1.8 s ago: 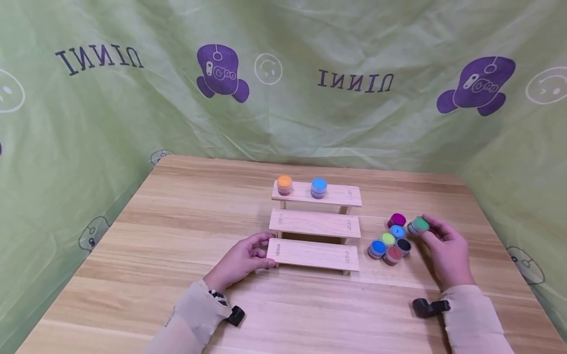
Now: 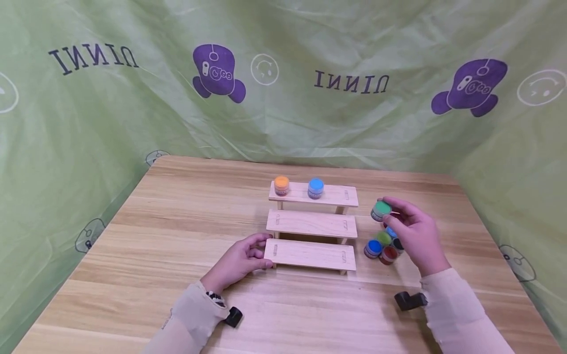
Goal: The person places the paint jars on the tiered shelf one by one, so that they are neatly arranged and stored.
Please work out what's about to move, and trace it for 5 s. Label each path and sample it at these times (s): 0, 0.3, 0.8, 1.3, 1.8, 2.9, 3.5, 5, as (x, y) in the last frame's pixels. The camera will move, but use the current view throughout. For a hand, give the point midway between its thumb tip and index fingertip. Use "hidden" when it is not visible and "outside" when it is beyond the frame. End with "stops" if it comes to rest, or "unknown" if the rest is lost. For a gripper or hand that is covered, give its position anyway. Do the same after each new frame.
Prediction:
green paint jar: (381, 210) (374, 205) (363, 199) (354, 195) (349, 192) stops
right hand: (384, 206) (378, 200) (366, 194) (356, 190) (351, 187) (349, 185) (362, 189) (392, 204)

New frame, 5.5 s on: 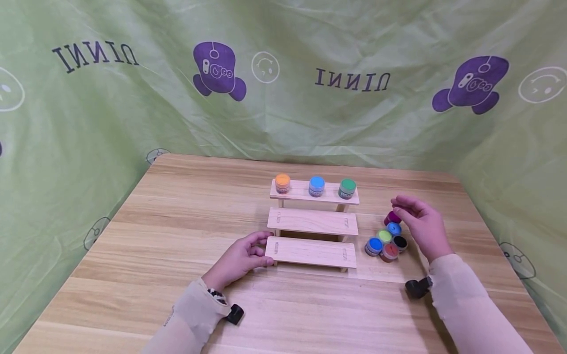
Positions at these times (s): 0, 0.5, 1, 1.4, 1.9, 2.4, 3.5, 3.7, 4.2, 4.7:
magenta paint jar: (392, 217) (391, 218) (394, 216) (394, 217) (393, 216) (396, 212) (391, 212) (390, 211) (384, 213) (375, 211)
right hand: (398, 203) (394, 206) (393, 212) (393, 214) (395, 211) (399, 207) (394, 205) (393, 205) (385, 207) (374, 206)

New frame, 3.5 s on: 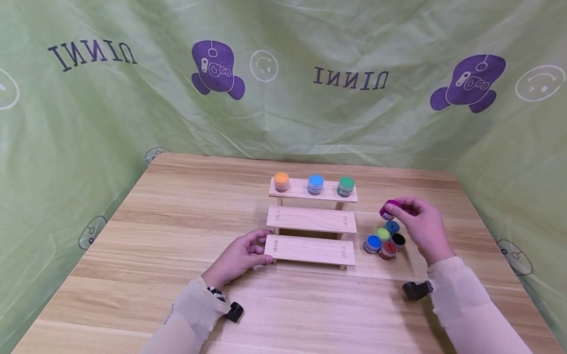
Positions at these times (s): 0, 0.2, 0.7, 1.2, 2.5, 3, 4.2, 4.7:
magenta paint jar: (389, 209) (388, 209) (382, 210) (373, 209) (337, 212) (323, 215) (298, 216) (290, 214)
right hand: (392, 203) (391, 203) (383, 205) (373, 204) (335, 208) (322, 211) (295, 213) (286, 211)

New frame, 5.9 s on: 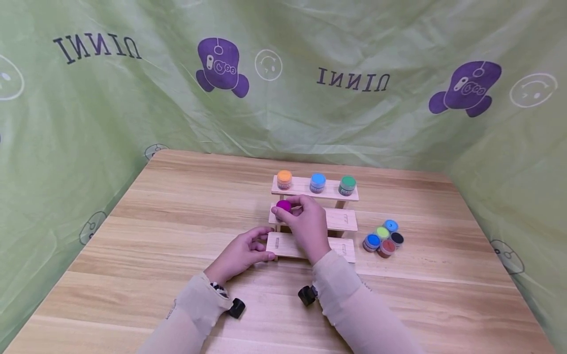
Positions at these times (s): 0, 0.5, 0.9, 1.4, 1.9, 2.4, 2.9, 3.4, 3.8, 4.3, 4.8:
right hand: (278, 207) (278, 206) (279, 209) (283, 213) (293, 214) (306, 220) (328, 216) (356, 207) (372, 204) (386, 203) (390, 208)

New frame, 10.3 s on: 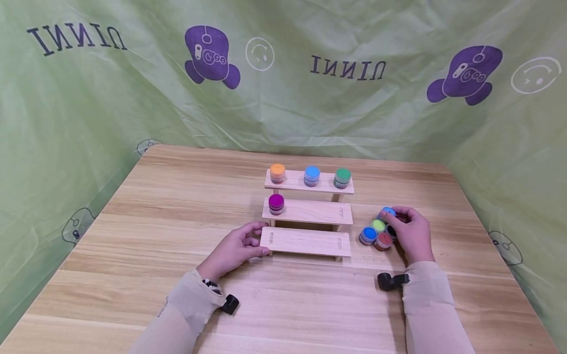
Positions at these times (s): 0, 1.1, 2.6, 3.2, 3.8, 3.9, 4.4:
light blue paint jar with marked lid: (386, 214) (384, 206) (353, 207) (340, 210) (329, 212) (328, 212) (320, 211)
right hand: (389, 210) (387, 200) (353, 202) (340, 207) (328, 210) (328, 210) (321, 208)

